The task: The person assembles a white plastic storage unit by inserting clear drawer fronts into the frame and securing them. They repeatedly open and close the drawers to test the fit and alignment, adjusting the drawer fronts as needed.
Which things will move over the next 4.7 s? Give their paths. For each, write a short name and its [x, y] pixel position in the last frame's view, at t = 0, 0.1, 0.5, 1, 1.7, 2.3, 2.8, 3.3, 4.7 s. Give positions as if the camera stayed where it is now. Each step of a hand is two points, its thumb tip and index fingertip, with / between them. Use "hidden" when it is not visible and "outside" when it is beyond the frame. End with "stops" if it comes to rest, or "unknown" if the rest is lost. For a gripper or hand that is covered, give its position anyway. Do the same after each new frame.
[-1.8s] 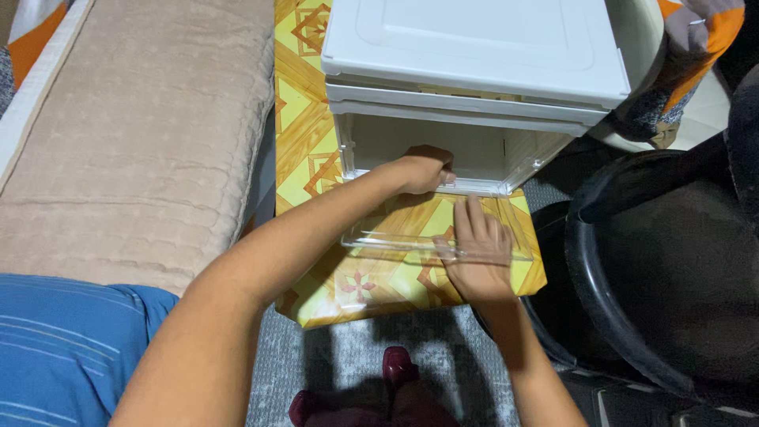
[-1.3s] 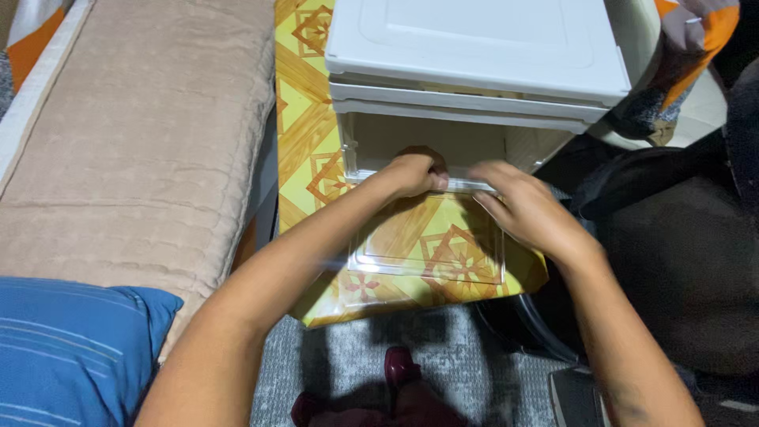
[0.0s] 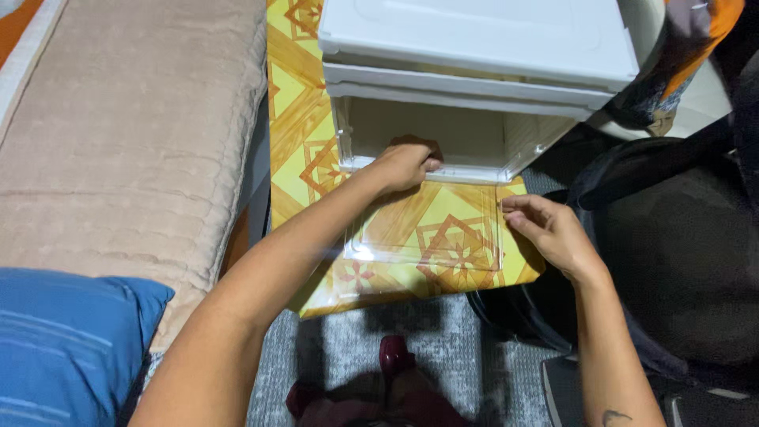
left hand: [438, 163]/[434, 157] [437, 163]/[433, 158] [402, 163]/[409, 157] [388, 157]/[392, 157] [387, 159]/[390, 159] [386, 158]/[391, 157] [337, 186]/[338, 173] [358, 153]/[346, 155] [349, 157]/[343, 147]
right hand: [509, 216]/[502, 204] [506, 212]/[499, 199] [465, 176]/[470, 161] [404, 159]/[407, 144] [407, 170]/[411, 157] [404, 167]/[405, 155] [404, 171]/[410, 163] [399, 165]/[408, 157] [436, 173]/[446, 159]

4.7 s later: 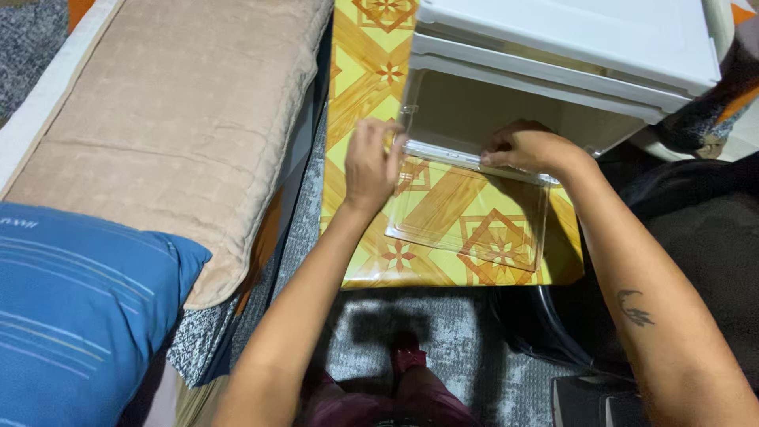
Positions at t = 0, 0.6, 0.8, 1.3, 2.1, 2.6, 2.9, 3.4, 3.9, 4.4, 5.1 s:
clear plastic drawer front: [468, 210] [468, 212] [466, 211] [467, 207] [467, 208] [463, 207] [462, 203] [464, 204] [477, 179] [510, 117] [492, 123]
white plastic storage unit: [546, 57] [546, 57] [546, 57] [546, 57] [546, 57] [546, 57] [546, 57] [546, 57] [546, 57] [546, 57] [527, 44]
left hand: [402, 137]/[397, 127] [474, 160]/[465, 147] [476, 154]/[458, 145] [472, 151]/[460, 145] [489, 156]/[477, 148] [491, 156]/[476, 150] [491, 151]/[476, 147] [487, 153]/[470, 146] [532, 139]/[503, 135] [440, 112]/[397, 61] [422, 111]/[398, 93]
right hand: [479, 165]/[489, 154] [478, 158]/[479, 150] [475, 158]/[476, 152] [503, 163]/[504, 151] [509, 162]/[503, 148] [509, 159]/[504, 156] [508, 152]/[502, 151] [484, 244]/[496, 140] [525, 211]/[518, 189] [610, 118]/[651, 102] [580, 137]/[601, 117]

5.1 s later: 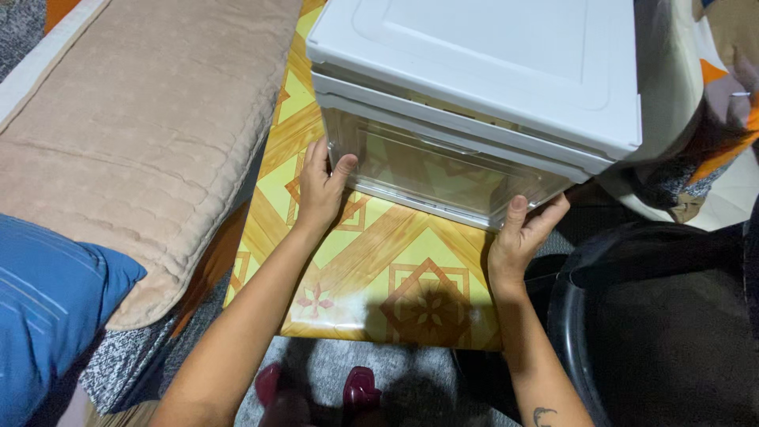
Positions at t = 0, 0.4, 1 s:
white plastic storage unit: [468, 97] [481, 109] [485, 120]
right hand: [519, 199]/[548, 179] [530, 200]/[564, 184] [523, 201]/[545, 186]

